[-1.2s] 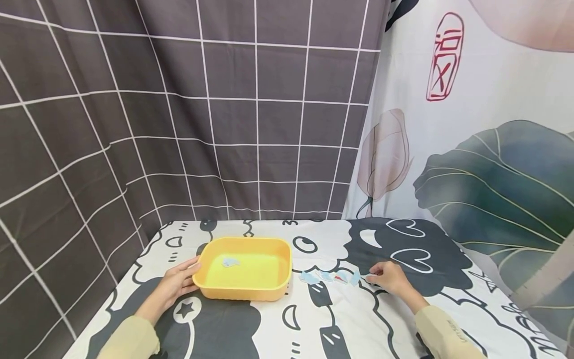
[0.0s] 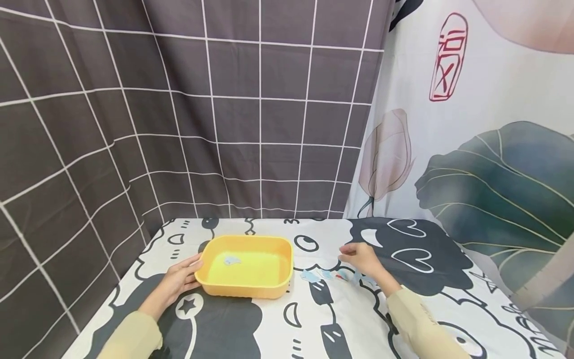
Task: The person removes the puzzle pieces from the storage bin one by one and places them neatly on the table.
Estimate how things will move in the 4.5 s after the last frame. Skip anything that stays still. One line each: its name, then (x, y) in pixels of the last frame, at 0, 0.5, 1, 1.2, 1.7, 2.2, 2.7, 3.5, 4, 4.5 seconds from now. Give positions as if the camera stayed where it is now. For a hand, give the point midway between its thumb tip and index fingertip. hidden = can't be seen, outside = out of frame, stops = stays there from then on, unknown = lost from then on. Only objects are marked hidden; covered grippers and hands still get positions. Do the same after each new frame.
right hand: (345, 256) (303, 248) (266, 250) (259, 252) (237, 254) (236, 256) (233, 265) (236, 264) (230, 266) (229, 267)

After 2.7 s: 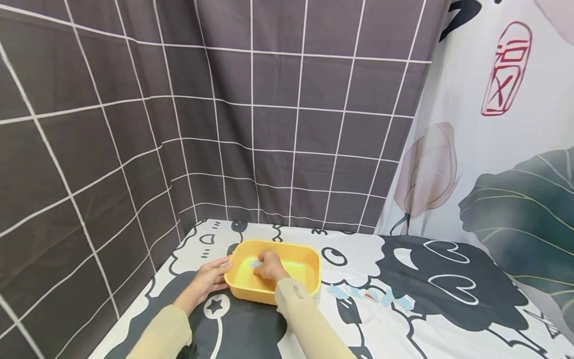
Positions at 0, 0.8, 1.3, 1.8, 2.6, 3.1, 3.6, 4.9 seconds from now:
light blue puzzle piece: (256, 264) (254, 266) (253, 268) (252, 268) (261, 260) (273, 250) (298, 244) (398, 267)
right hand: (259, 270) (262, 270) (257, 271) (256, 271) (266, 263) (278, 253) (303, 247) (407, 274)

